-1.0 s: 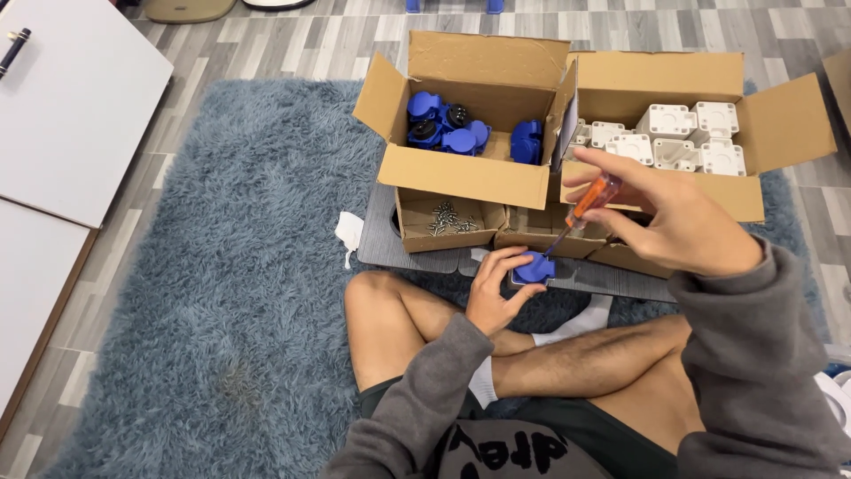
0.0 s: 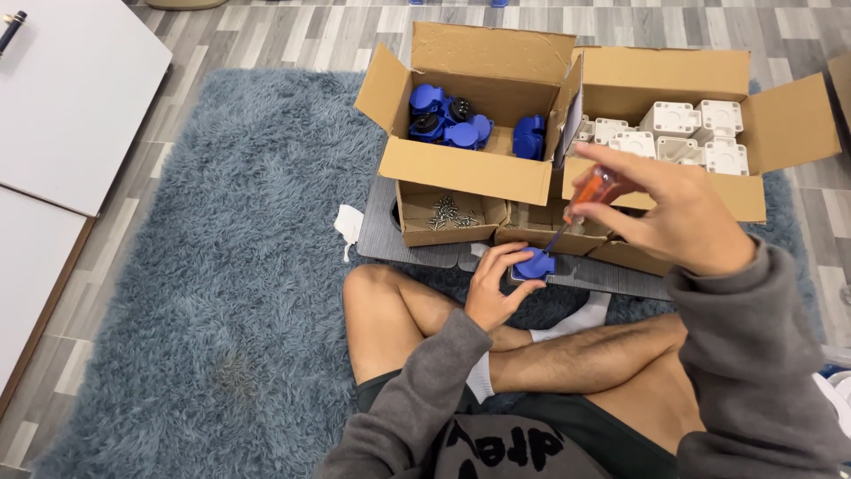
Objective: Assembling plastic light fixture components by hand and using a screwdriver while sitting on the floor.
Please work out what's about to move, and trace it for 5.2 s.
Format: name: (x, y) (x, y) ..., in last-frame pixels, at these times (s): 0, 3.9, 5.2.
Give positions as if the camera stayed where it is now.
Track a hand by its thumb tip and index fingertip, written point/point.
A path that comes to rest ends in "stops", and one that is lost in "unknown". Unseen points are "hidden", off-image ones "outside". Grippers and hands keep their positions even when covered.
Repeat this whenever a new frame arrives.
orange-handled screwdriver: (582, 202) (658, 292) (601, 274)
left hand: (543, 285)/(530, 256) (566, 342)/(561, 323) (518, 344)/(521, 332)
right hand: (582, 217)/(575, 148) (726, 322)/(720, 276) (649, 291)/(667, 279)

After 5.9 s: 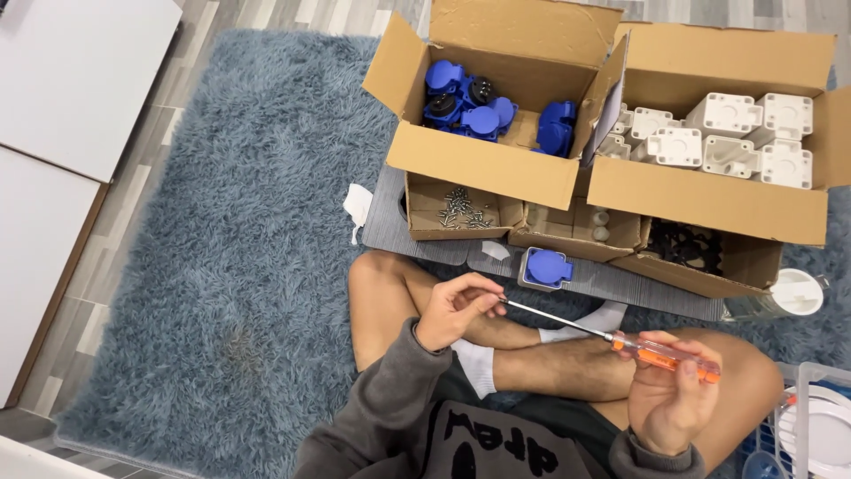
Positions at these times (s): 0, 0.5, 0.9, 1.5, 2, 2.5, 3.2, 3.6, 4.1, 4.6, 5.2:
orange-handled screwdriver: (622, 343) (625, 351) (617, 352) (605, 354) (607, 338) (673, 297) (632, 259) (631, 251) (623, 260) (634, 254) (622, 264)
small metal screw: (500, 298) (504, 320) (504, 332) (504, 343) (510, 341) (560, 300) (561, 279) (558, 281) (556, 286) (562, 286) hidden
left hand: (493, 302)/(498, 291) (499, 323)/(499, 316) (498, 336)/(501, 329) (495, 345)/(509, 336) (504, 346)/(515, 334) (542, 307)/(540, 272) (558, 285)/(555, 254) (556, 284)/(556, 256) stops
right hand: (687, 364)/(683, 344) (681, 367)/(701, 347) (657, 373)/(672, 349) (640, 373)/(649, 342) (631, 353)/(669, 307) (695, 304)/(772, 278) (642, 278)/(684, 219) (609, 240)/(682, 202) (650, 283)/(641, 207) (601, 236)/(659, 197) (635, 288)/(630, 215)

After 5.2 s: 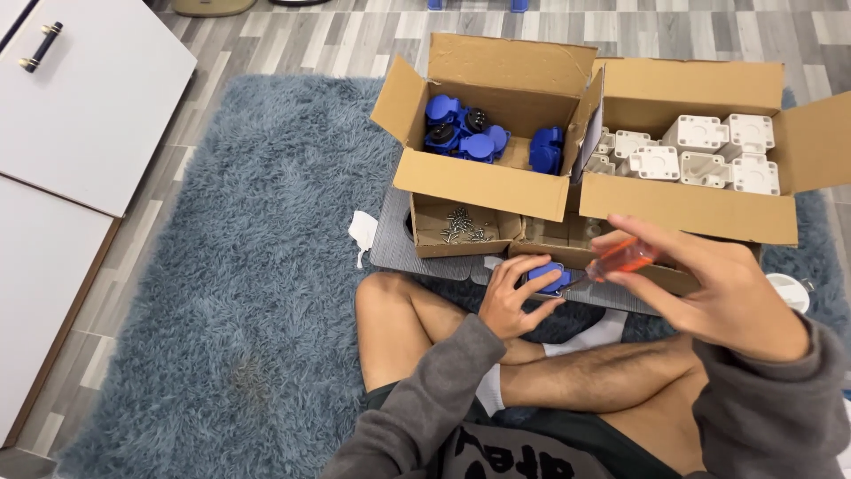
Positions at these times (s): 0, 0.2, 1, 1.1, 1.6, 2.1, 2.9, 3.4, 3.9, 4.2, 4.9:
orange-handled screwdriver: (610, 263) (612, 256) (611, 258) (613, 256) (605, 254) (613, 254) (610, 261) (606, 262) (601, 265) (605, 282) (550, 254)
left hand: (560, 299)/(558, 273) (559, 299)/(559, 273) (558, 300)/(558, 273) (559, 299)/(558, 273) (559, 299)/(559, 271) (561, 298)/(559, 271) (561, 300)/(559, 272) (560, 300)/(560, 272) (559, 300)/(557, 275) (559, 302)/(558, 277) (566, 318)/(567, 287)
right hand: (625, 286)/(612, 218) (601, 265)/(618, 216) (614, 277)/(612, 208) (601, 268)/(615, 211) (590, 270)/(597, 208) (592, 259)/(615, 212) (620, 285)/(606, 219) (580, 259)/(612, 215) (596, 283)/(613, 229) (600, 282)/(645, 238) (563, 267)/(592, 256)

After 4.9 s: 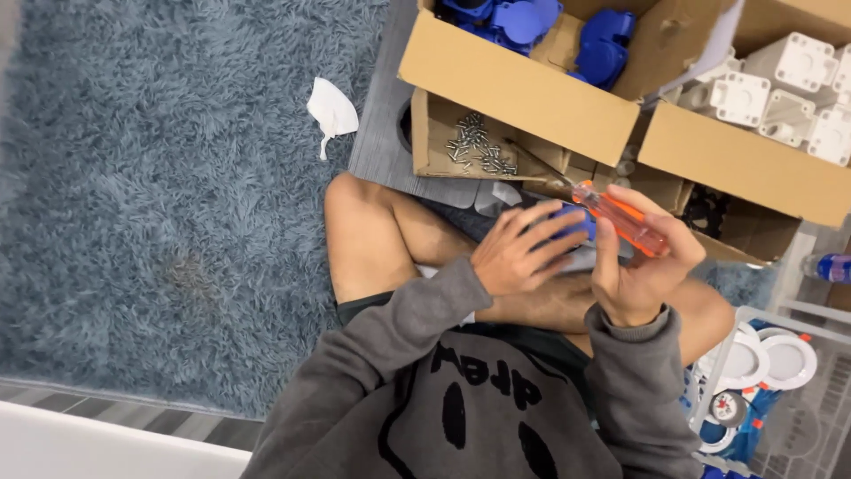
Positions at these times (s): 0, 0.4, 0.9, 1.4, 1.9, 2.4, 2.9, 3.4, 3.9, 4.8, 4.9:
orange-handled screwdriver: (594, 204) (612, 202) (648, 279) (623, 285) (613, 279) (613, 278) (559, 283) (509, 269) (572, 221) (619, 248) (632, 251)
small metal screw: hidden (521, 134) (512, 213) (499, 242) (489, 244) (482, 249) (503, 269) (532, 295) (642, 233) hidden hidden
left hand: (569, 257)/(584, 228) (551, 284)/(563, 260) (491, 252)/(500, 215) (494, 252)/(501, 237) (486, 251)/(493, 240) (483, 258)/(490, 248) (537, 313)/(552, 262) (525, 289)/(526, 226) (570, 241)/(570, 169) (619, 257)/(663, 223) (632, 258)/(681, 224)
right hand: (604, 220)/(655, 223) (632, 223)/(684, 227) (704, 310)/(736, 301) (666, 307)/(697, 294) (655, 304)/(691, 286) (653, 299)/(691, 279) (550, 293)/(587, 254) (566, 259)/(596, 235) (549, 243)/(587, 220) (547, 251)/(578, 228) (547, 251)/(577, 229)

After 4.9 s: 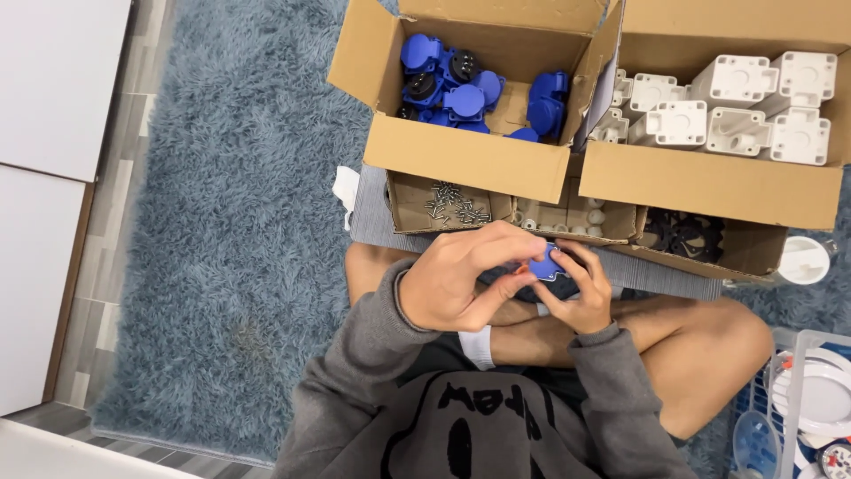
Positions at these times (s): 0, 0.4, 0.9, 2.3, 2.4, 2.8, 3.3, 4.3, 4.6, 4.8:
orange-handled screwdriver: (519, 267) (527, 266) (534, 275) (532, 292) (533, 295) (534, 291) (538, 292) (534, 288) (536, 289) (530, 286)
left hand: (529, 273)/(543, 239) (555, 288)/(560, 249) (566, 300)/(570, 260) (535, 299)/(562, 270) (522, 286)/(563, 274) (526, 281)/(567, 270) (532, 283)/(569, 260) (545, 298)/(566, 257) (532, 283)/(565, 256) (545, 305)/(560, 250)

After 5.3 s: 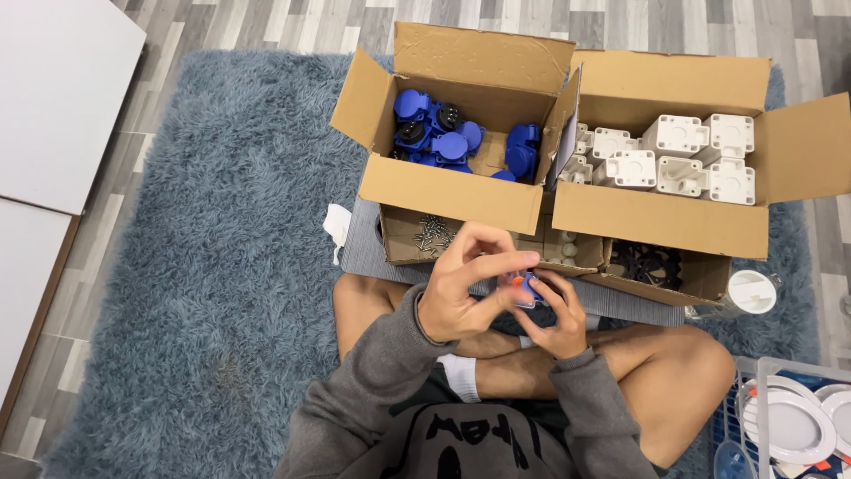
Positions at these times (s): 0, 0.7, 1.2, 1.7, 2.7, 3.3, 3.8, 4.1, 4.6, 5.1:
orange-handled screwdriver: (513, 281) (520, 285) (517, 284) (513, 285) (518, 281) (517, 274) (483, 278) (395, 259) (372, 236) (416, 230)
left hand: (530, 299)/(536, 255) (512, 277)/(541, 257) (517, 289)/(538, 259) (525, 297)/(539, 258) (539, 298)/(538, 257) (534, 294)/(541, 244) (510, 300)/(497, 263) (429, 272)/(330, 239) (402, 238)/(319, 225) (446, 234)/(399, 211)

